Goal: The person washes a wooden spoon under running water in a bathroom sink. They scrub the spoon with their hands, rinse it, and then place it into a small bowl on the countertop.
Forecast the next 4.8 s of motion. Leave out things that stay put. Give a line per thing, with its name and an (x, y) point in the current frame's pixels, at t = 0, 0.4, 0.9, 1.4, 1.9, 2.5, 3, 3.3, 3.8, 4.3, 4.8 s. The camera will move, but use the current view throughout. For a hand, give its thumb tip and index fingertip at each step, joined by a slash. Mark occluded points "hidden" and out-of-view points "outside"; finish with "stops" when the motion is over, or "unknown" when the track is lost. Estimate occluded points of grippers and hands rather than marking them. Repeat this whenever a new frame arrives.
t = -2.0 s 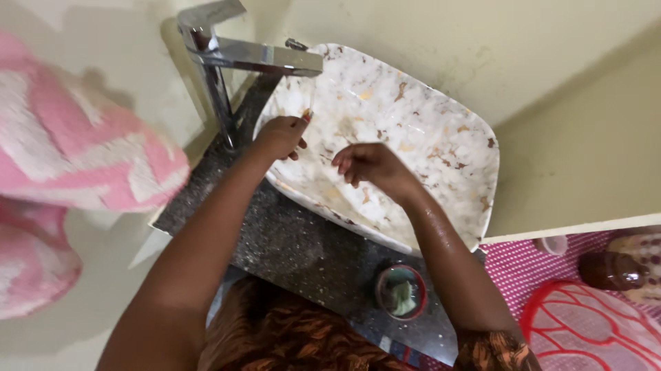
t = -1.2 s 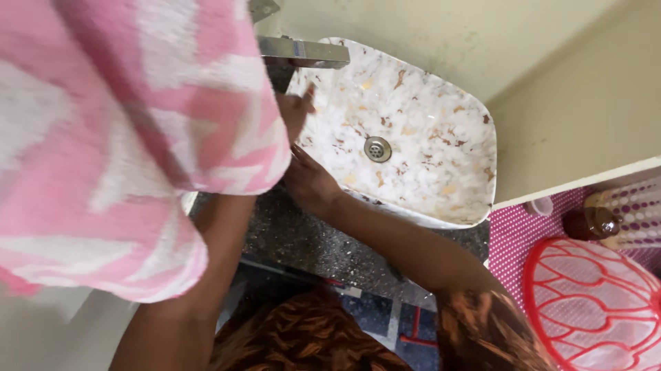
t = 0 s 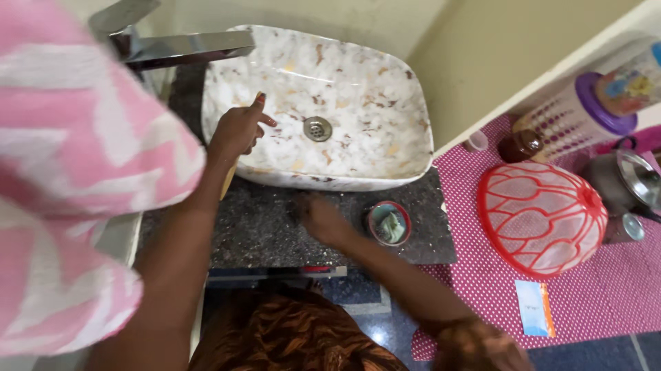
wooden toothbrush with dark bristles: (231, 173) (233, 175) (246, 166) (245, 167) (245, 168) (265, 147) (258, 156) (262, 162) (257, 168) (273, 189) (284, 186)
left hand: (261, 98)/(273, 129) (269, 112)/(277, 138) (274, 105)/(283, 134) (250, 116)/(252, 113) (255, 120)/(255, 112) (261, 99)/(264, 104) (268, 104)/(268, 108) (277, 109)/(271, 115) (271, 112)/(263, 119) (279, 121)/(269, 122) (283, 125)/(271, 122)
right hand: (303, 213)/(299, 206) (306, 185)/(307, 174) (386, 176)/(386, 164) (251, 79)/(233, 85) (227, 75)/(231, 78) (366, 145)/(364, 131) (424, 180)/(408, 167) (426, 133)/(405, 126) (402, 59)/(386, 67) (306, 40)/(312, 51) (236, 66)/(225, 48)

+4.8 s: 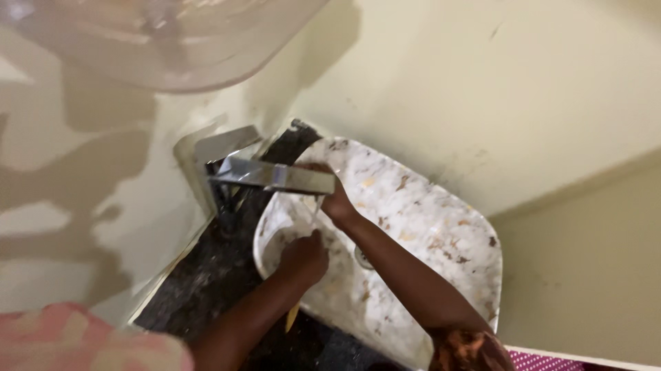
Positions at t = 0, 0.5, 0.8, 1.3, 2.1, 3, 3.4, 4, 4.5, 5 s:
wooden toothbrush with dark bristles: (294, 309) (303, 313) (295, 305) hidden hidden (291, 311) (303, 287) (320, 253) (302, 252) (313, 254)
left hand: (324, 247)/(316, 237) (320, 248)/(316, 244) (326, 249)/(326, 242) (332, 248)/(330, 245) (323, 239)/(322, 233) (317, 227)/(312, 229) (311, 227)/(307, 241) (327, 216)/(328, 210) (322, 204)/(329, 214) (323, 221)/(325, 223)
right hand: (303, 188)/(301, 169) (297, 198)/(301, 202) (335, 237)/(335, 233) (273, 258)/(257, 249) (300, 128)/(307, 126) (423, 198)/(426, 187) (302, 196)/(303, 211) (308, 209)/(300, 202) (347, 197)/(337, 194) (274, 164)/(242, 125)

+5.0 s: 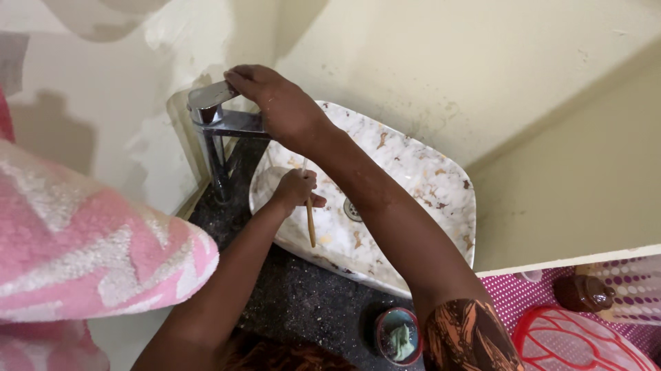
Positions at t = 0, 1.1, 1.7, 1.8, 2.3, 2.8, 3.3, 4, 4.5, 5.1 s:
wooden toothbrush with dark bristles: (309, 209) (415, 173) (406, 213) (399, 211) (425, 211) (416, 227) (437, 240) (434, 332) (416, 320) (419, 315)
left hand: (315, 177)/(317, 180) (316, 184)/(299, 161) (322, 208)/(314, 208) (322, 209)/(318, 207) (323, 201)/(322, 202) (327, 198)/(322, 194) (318, 191)/(318, 193) (315, 190)/(318, 186) (316, 190)/(320, 187) (320, 192)/(322, 193)
right hand: (261, 105)/(227, 67) (425, 186)/(414, 174) (401, 224)/(398, 220) (407, 221)/(400, 213) (430, 225)/(421, 217) (416, 231)/(409, 220) (442, 249)/(435, 238) (447, 335)/(439, 319) (424, 327)/(423, 316) (444, 333)/(424, 315)

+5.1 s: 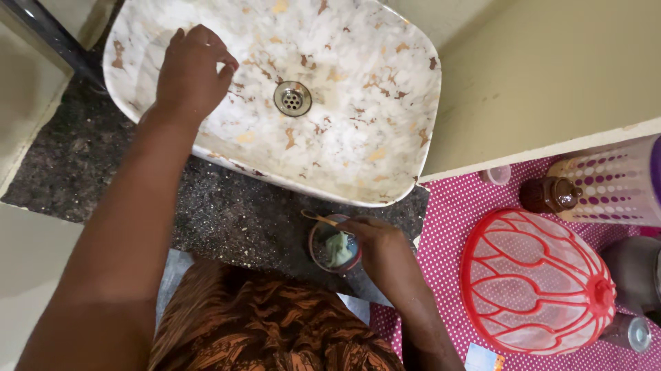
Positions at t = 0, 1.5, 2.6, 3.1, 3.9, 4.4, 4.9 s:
left hand: (229, 70)/(231, 72) (226, 70)/(229, 71) (236, 75)/(224, 76) (237, 66)/(219, 71) (229, 69)/(227, 67) (239, 80)/(240, 86) (243, 80)/(243, 69)
right hand: (362, 244)/(342, 224) (336, 158)/(310, 147) (346, 148)/(329, 137) (348, 146)/(335, 134) (353, 145)/(340, 131) (342, 143)/(331, 131) (346, 145)/(331, 134)

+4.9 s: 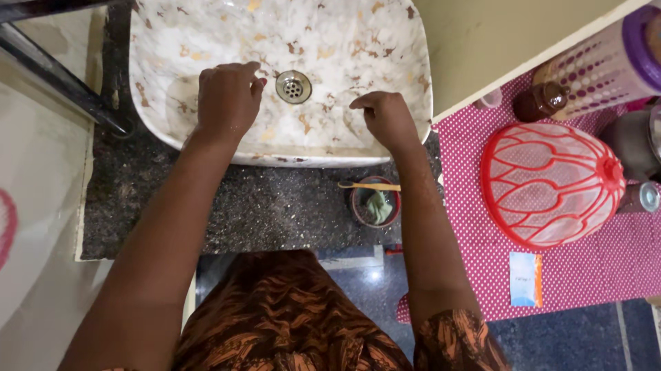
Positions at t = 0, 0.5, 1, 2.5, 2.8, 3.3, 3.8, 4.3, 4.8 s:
wooden toothbrush with dark bristles: (375, 187) (375, 187) (375, 187) (384, 182) (421, 186) (422, 180) (417, 183) (415, 186) (405, 185)
small red bowl with green scrubber: (375, 202) (375, 202) (375, 202) (376, 196) (412, 199) (413, 193) (406, 195) (408, 201) (408, 201)
left hand: (263, 82)/(259, 72) (266, 83)/(263, 68) (270, 84)/(266, 71) (266, 83)/(264, 72) (267, 83)/(264, 72) (269, 84)/(266, 73) (271, 85)/(270, 73) (268, 90)/(267, 76) (265, 101)/(258, 102)
right hand: (369, 110)/(353, 104) (425, 148)/(412, 131) (350, 228)/(395, 162) (362, 228)/(388, 169) (394, 228)/(423, 172) (398, 220)/(427, 167) (394, 219)/(421, 171) (411, 194)/(421, 179) (394, 172)/(388, 167)

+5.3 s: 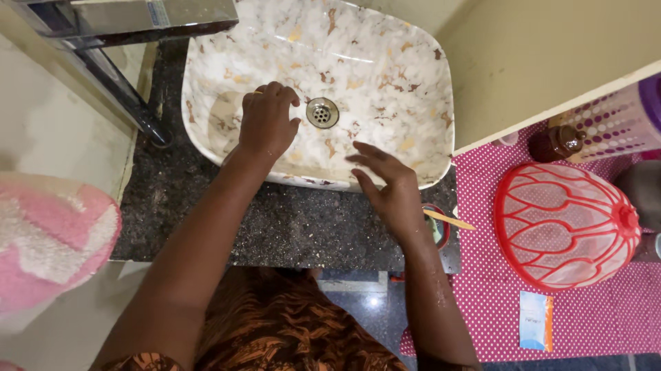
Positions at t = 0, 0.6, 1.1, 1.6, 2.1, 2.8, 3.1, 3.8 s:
left hand: (298, 123)/(296, 105) (296, 116)/(296, 111) (292, 117)/(294, 116) (286, 115)/(294, 111) (282, 114)/(293, 111) (282, 115)/(294, 113) (285, 114)/(294, 113) (295, 116)/(296, 101)
right hand: (361, 169)/(355, 157) (371, 148)/(363, 143) (374, 148)/(367, 142) (377, 150)/(366, 143) (379, 152)/(367, 144) (380, 151)/(369, 144) (380, 151)/(369, 144) (409, 147)/(409, 135)

